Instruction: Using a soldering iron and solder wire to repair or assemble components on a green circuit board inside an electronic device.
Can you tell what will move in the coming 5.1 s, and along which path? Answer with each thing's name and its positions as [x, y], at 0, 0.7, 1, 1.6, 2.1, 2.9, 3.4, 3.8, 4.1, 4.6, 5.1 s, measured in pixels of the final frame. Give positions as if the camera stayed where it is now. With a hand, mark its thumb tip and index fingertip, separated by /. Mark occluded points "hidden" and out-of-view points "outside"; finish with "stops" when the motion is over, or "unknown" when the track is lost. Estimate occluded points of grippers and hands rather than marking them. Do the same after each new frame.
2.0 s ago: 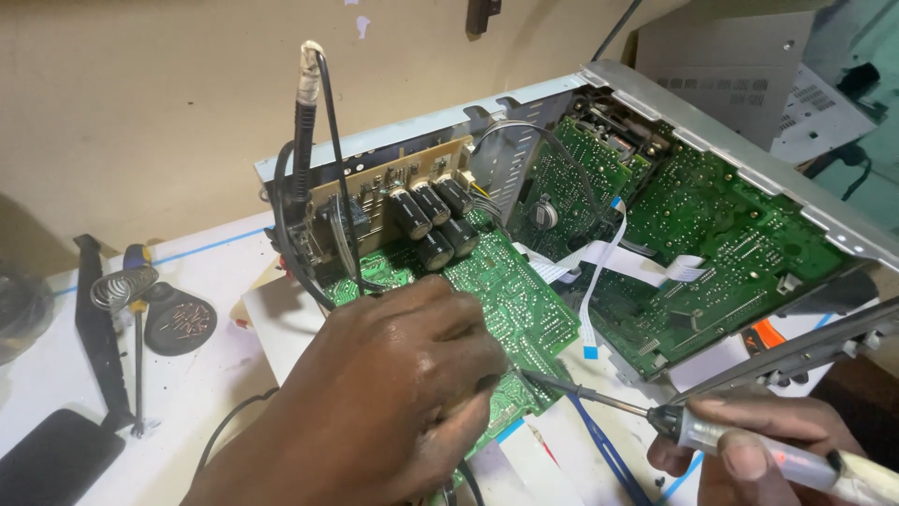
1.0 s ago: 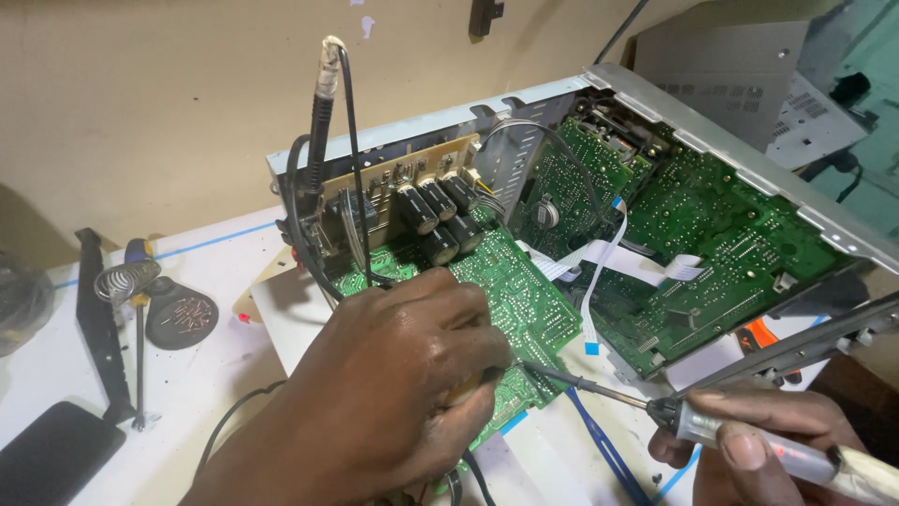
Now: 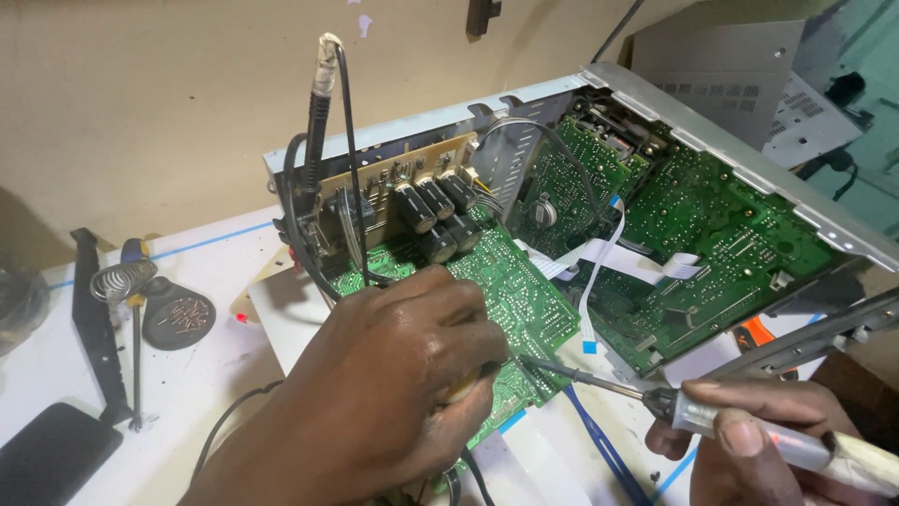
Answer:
left hand: [477, 375]/[474, 380] [475, 378]/[480, 378] [481, 360]/[467, 366] [482, 364]/[496, 363] [479, 369]/[495, 366] [473, 366]/[499, 364] [495, 358]/[504, 365] [502, 357]/[502, 368] [491, 356]/[498, 369] [512, 355]/[496, 373] [505, 354]/[500, 366]
right hand: [729, 409]/[703, 381] [731, 412]/[705, 387] [732, 410]/[711, 381] [744, 405]/[719, 384] [732, 406]/[700, 384] [748, 403]/[718, 386] [736, 404]/[704, 386] [737, 407]/[705, 388] [749, 406]/[715, 385] [740, 410]/[707, 387] [763, 413]/[734, 387]

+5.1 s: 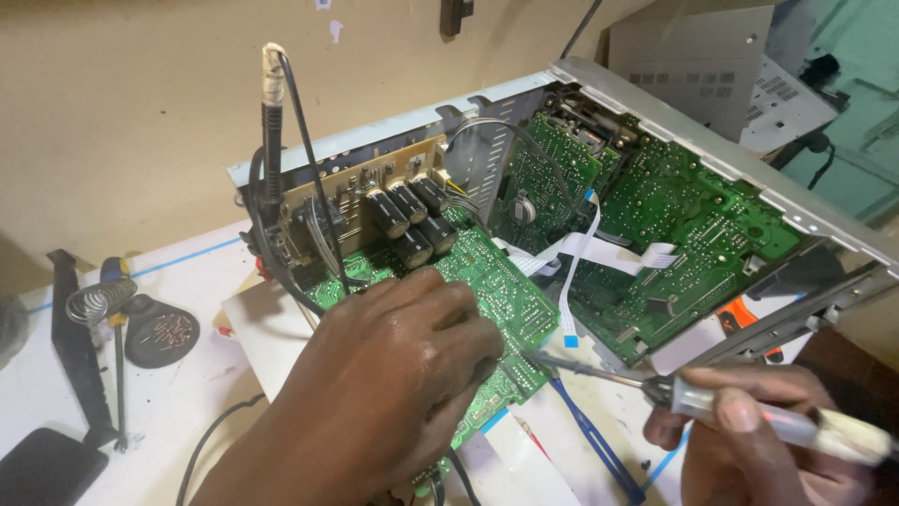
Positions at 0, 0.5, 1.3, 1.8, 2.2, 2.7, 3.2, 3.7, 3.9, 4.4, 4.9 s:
soldering iron with taped handle: [700, 402] [712, 444] [671, 339] [716, 271] [645, 314] [613, 306] [595, 314] [594, 316] stops
yellow solder wire spool: hidden [453, 372] outside [355, 403] [399, 378] [401, 362] stops
left hand: [482, 355]/[478, 367] [474, 352]/[485, 335] [560, 484]/[574, 481] [411, 379]/[434, 363] [413, 362]/[440, 360] [397, 352]/[403, 339] [408, 353]/[399, 342] [412, 353]/[403, 340] [407, 349]/[400, 345] [405, 352]/[400, 342] [409, 354]/[405, 337]
right hand: [737, 399]/[711, 375] [761, 480]/[705, 398] [563, 440]/[612, 384] [629, 335]/[649, 276] [652, 320]/[608, 278] [617, 311]/[607, 293] [599, 318]/[588, 301] [599, 318]/[587, 305] [599, 320]/[586, 305] [604, 322]/[593, 307] [599, 326]/[584, 308]

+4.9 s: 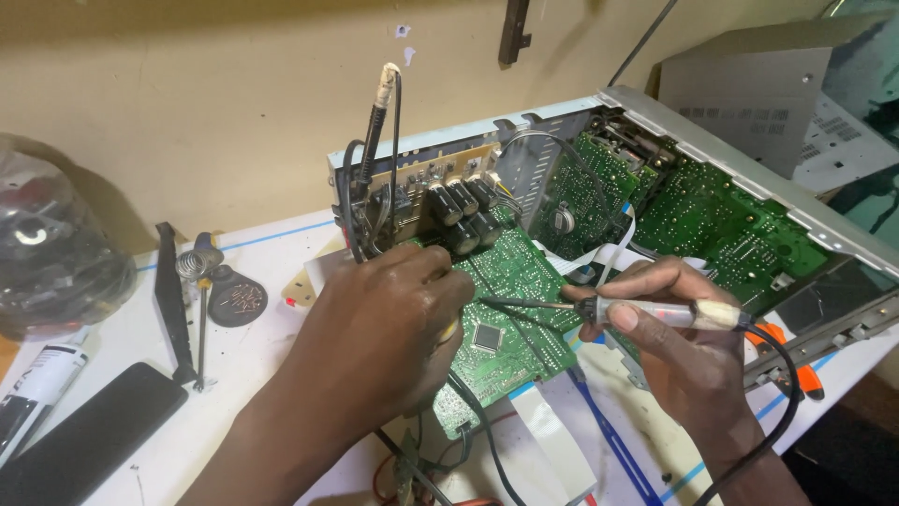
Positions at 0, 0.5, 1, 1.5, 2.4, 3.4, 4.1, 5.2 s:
soldering iron with taped handle: [615, 311] [617, 312] [617, 311] [616, 313] [639, 317] [630, 321] [635, 317] [627, 323]
right hand: [622, 314]/[610, 300] [622, 313]/[610, 302] [624, 314]/[614, 302] [623, 314]/[615, 303] [649, 312]/[641, 307] [639, 319]/[632, 315] [644, 316]/[635, 309] [636, 320]/[628, 313]

